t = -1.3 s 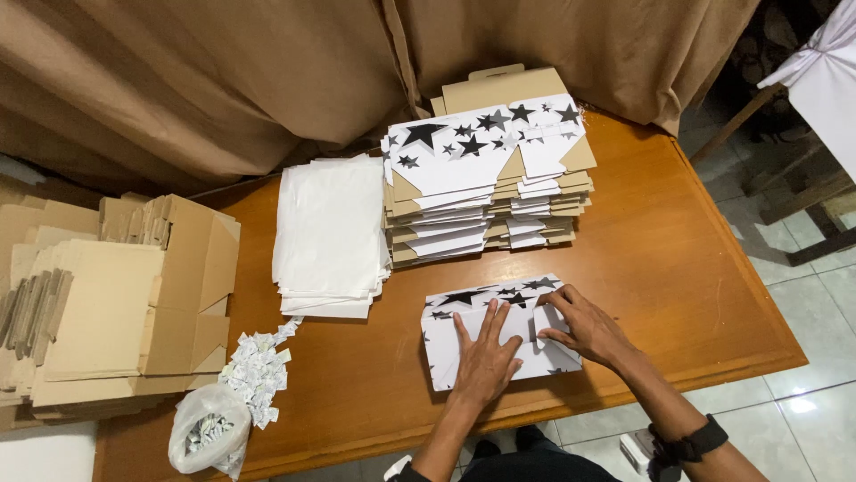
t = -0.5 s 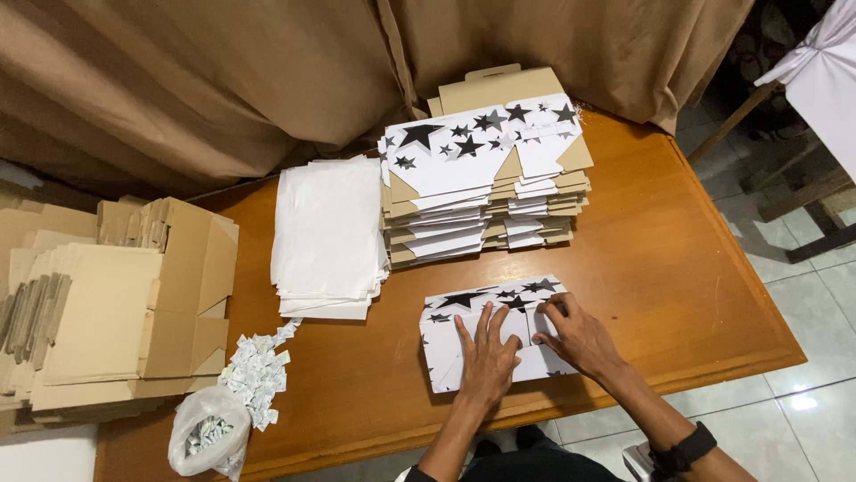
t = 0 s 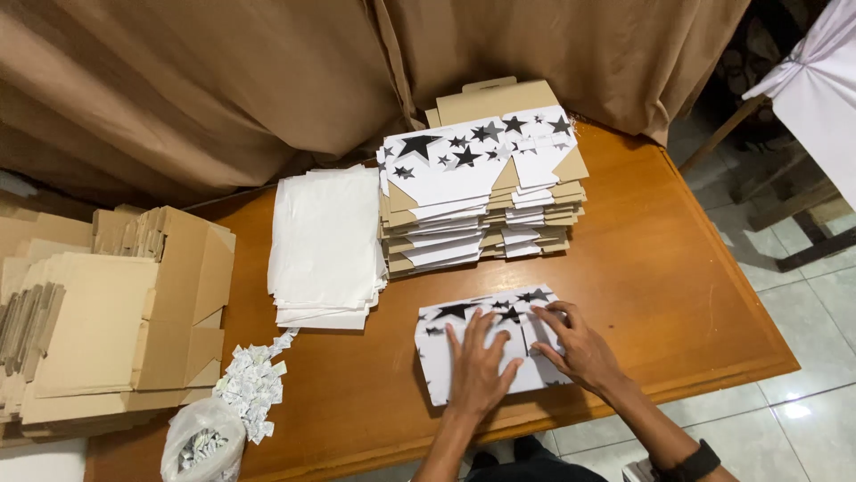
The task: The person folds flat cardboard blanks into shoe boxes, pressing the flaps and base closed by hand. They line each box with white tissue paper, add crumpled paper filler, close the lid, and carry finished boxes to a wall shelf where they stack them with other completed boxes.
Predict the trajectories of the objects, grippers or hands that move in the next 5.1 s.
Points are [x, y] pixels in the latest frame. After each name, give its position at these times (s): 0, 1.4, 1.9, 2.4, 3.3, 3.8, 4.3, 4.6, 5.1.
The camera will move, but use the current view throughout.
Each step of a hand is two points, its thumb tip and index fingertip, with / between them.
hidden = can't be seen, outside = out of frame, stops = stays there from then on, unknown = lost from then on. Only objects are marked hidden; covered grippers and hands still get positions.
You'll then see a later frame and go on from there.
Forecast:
star-patterned shoe box: [492, 344] [483, 364] [456, 344] [487, 360] [479, 366] [481, 365] [481, 373] [478, 352] [464, 339]
left hand: [520, 363]/[506, 339] [426, 439]/[378, 378] [395, 380]/[350, 345] [449, 356]/[397, 321] [498, 403]/[488, 373] [501, 400]/[490, 378] [415, 365]/[396, 361] [417, 399]/[377, 379] [436, 421]/[395, 377]
right hand: [534, 348]/[532, 314] [559, 387]/[563, 334] [571, 422]/[551, 303] [519, 357]/[534, 311] [509, 367]/[518, 320] [509, 355]/[525, 316] [514, 375]/[536, 329] [527, 391]/[569, 316] [536, 384]/[541, 341]

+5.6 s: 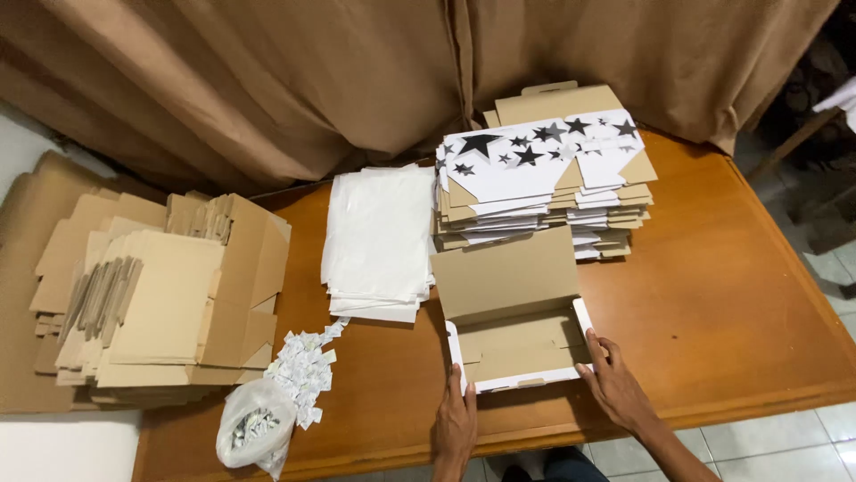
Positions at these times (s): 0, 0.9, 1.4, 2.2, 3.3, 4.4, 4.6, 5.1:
star-patterned shoe box: [514, 325] [548, 306] [528, 230] stops
white tissue paper sheet: [379, 236] [379, 236] [379, 236] [352, 229] [373, 244] [552, 289] [542, 302] [539, 308]
left hand: [468, 383]/[454, 365] [480, 364]/[462, 348] [425, 333]/[399, 318] [350, 289]/[340, 277] [365, 279]/[368, 268] [496, 300]/[496, 295] [469, 318]/[466, 317] [468, 318]/[443, 306]
right hand: [579, 367]/[592, 329] [589, 360]/[608, 323] [511, 334]/[525, 293] [377, 286]/[395, 266] [424, 274]/[467, 233] [638, 301]/[635, 274] [623, 311]/[636, 278] [612, 315]/[645, 279]

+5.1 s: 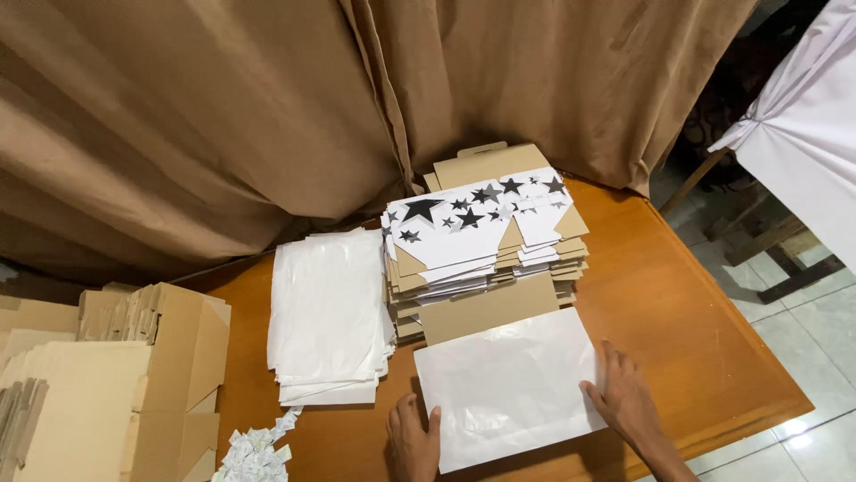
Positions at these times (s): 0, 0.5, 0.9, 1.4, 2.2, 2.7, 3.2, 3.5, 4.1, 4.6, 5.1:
white tissue paper sheet: [512, 388] [505, 391] [496, 413] [499, 419] [506, 421] [495, 434] stops
left hand: [439, 410]/[410, 400] [477, 426]/[466, 396] [466, 437]/[457, 395] [466, 443]/[468, 393] [470, 439]/[480, 389] [485, 431]/[466, 411] outside outside outside outside outside
right hand: [585, 384]/[609, 342] [539, 400]/[514, 369] [530, 408]/[505, 375] [535, 412]/[515, 380] [541, 419]/[523, 380] [509, 436]/[500, 406] outside outside outside outside outside

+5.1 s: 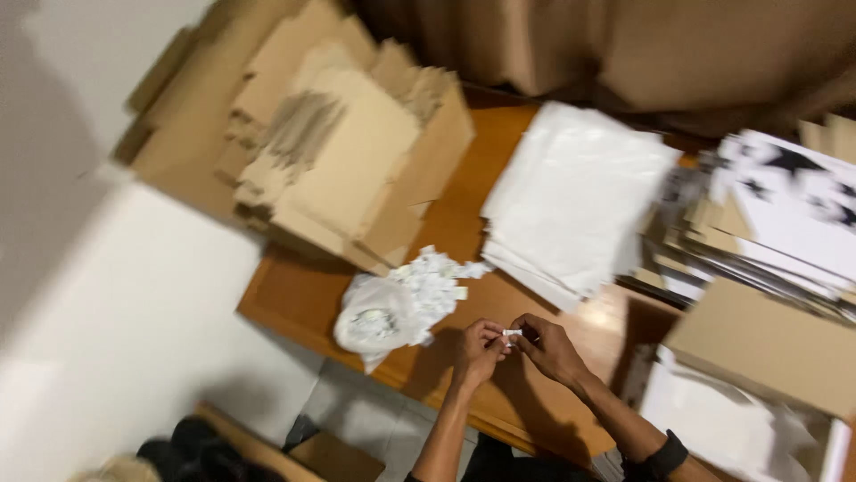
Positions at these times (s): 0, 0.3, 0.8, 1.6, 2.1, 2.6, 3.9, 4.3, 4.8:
star-patterned shoe box: [749, 388] [749, 388] [749, 388] [735, 395] [742, 440] [737, 435] [737, 422] [745, 420] [746, 421]
small white packet: [511, 335] [616, 372] [732, 449] [754, 440] hidden hidden hidden hidden hidden
left hand: [505, 338]/[503, 332] [610, 371]/[612, 365] [740, 453]/[735, 448] [719, 344]/[676, 303] [712, 387]/[685, 377] [721, 461]/[691, 414] [736, 479]/[757, 473] [738, 480]/[760, 472] [746, 478]/[760, 475]
right hand: [514, 336]/[516, 333] [635, 377]/[633, 370] [776, 473]/[772, 458] outside outside outside/[842, 468] outside/[765, 475] outside/[766, 481] outside/[777, 480]

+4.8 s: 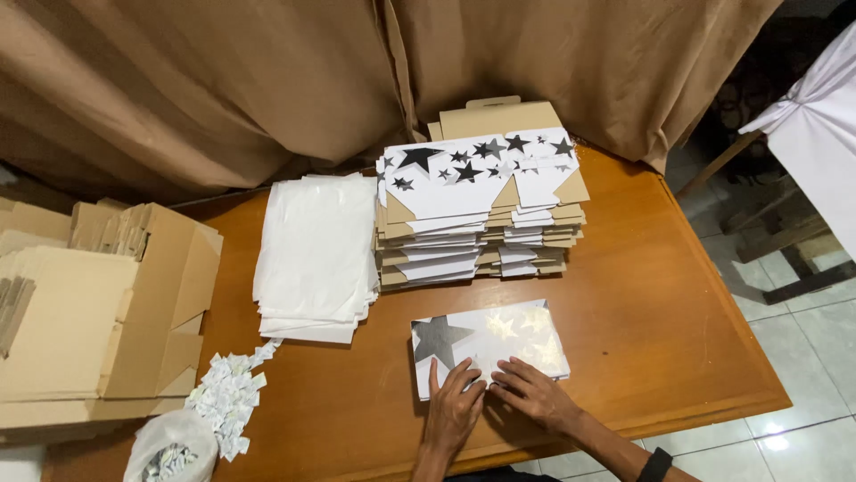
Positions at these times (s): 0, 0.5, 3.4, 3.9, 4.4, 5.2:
star-patterned shoe box: [488, 348] [492, 350] outside outside hidden hidden
right hand: [507, 404]/[492, 382] [515, 404]/[498, 385] outside outside unknown

